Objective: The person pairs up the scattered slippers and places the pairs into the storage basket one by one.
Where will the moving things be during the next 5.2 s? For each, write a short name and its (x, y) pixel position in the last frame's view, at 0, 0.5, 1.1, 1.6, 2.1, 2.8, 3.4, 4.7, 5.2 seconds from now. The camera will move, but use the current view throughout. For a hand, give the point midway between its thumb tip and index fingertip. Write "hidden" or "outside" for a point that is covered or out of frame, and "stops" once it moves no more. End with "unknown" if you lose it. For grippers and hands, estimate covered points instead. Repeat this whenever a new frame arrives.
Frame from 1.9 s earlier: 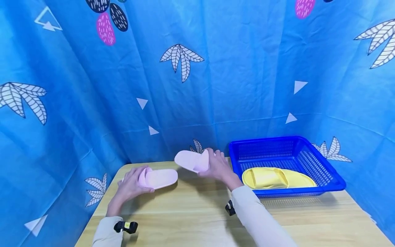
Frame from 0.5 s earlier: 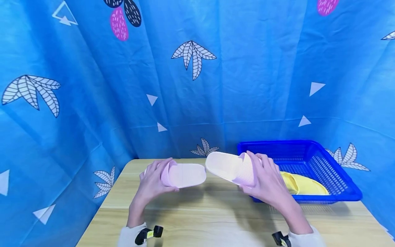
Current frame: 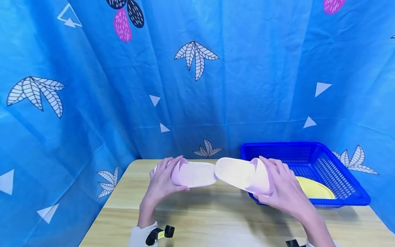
pink slipper: (183, 174) (194, 179) (199, 180) (202, 180) (203, 181) (205, 183) (207, 185) (214, 188) (214, 187)
pink slipper: (252, 176) (251, 181) (250, 183) (249, 183) (248, 185) (243, 187) (239, 188) (231, 190) (229, 190)
left hand: (183, 173) (194, 177) (200, 179) (204, 181) (206, 183) (211, 184) (214, 187) (220, 191) (220, 191)
right hand: (254, 177) (254, 181) (252, 183) (253, 184) (251, 185) (245, 187) (242, 188) (234, 191) (232, 191)

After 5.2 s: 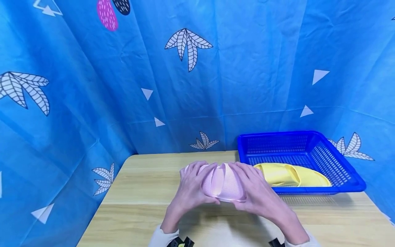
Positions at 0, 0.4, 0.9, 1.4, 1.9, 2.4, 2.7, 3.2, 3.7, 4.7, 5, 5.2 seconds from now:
pink slipper: (210, 181) (212, 182) (212, 181) (212, 181) (211, 180) (211, 179) (210, 179) (210, 178) (208, 176) (216, 162) (222, 158) (227, 156)
pink slipper: (226, 183) (226, 183) (227, 183) (227, 182) (227, 181) (225, 179) (225, 179) (225, 178) (224, 175) (231, 159) (237, 155) (242, 152)
left hand: (216, 184) (217, 185) (217, 185) (217, 184) (216, 183) (216, 182) (215, 181) (215, 182) (214, 179) (221, 163) (227, 159) (232, 157)
right hand: (229, 184) (228, 184) (228, 185) (233, 184) (257, 179) (285, 180) (299, 182) (313, 186) (319, 188) stops

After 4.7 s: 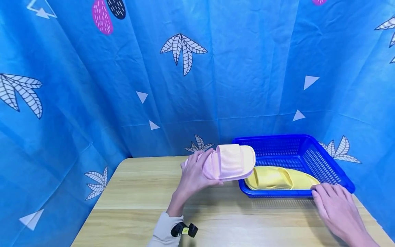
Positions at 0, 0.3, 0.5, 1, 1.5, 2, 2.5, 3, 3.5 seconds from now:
pink slipper: (210, 165) (216, 161) (221, 159) (237, 154) (253, 151) (262, 151) (266, 156) (265, 160) (264, 161)
pink slipper: (225, 162) (231, 158) (236, 155) (253, 150) (270, 148) (277, 148) (281, 154) (278, 158) (278, 159)
left hand: (216, 166) (222, 162) (226, 160) (242, 154) (259, 151) (267, 151) (270, 155) (265, 156) (260, 156)

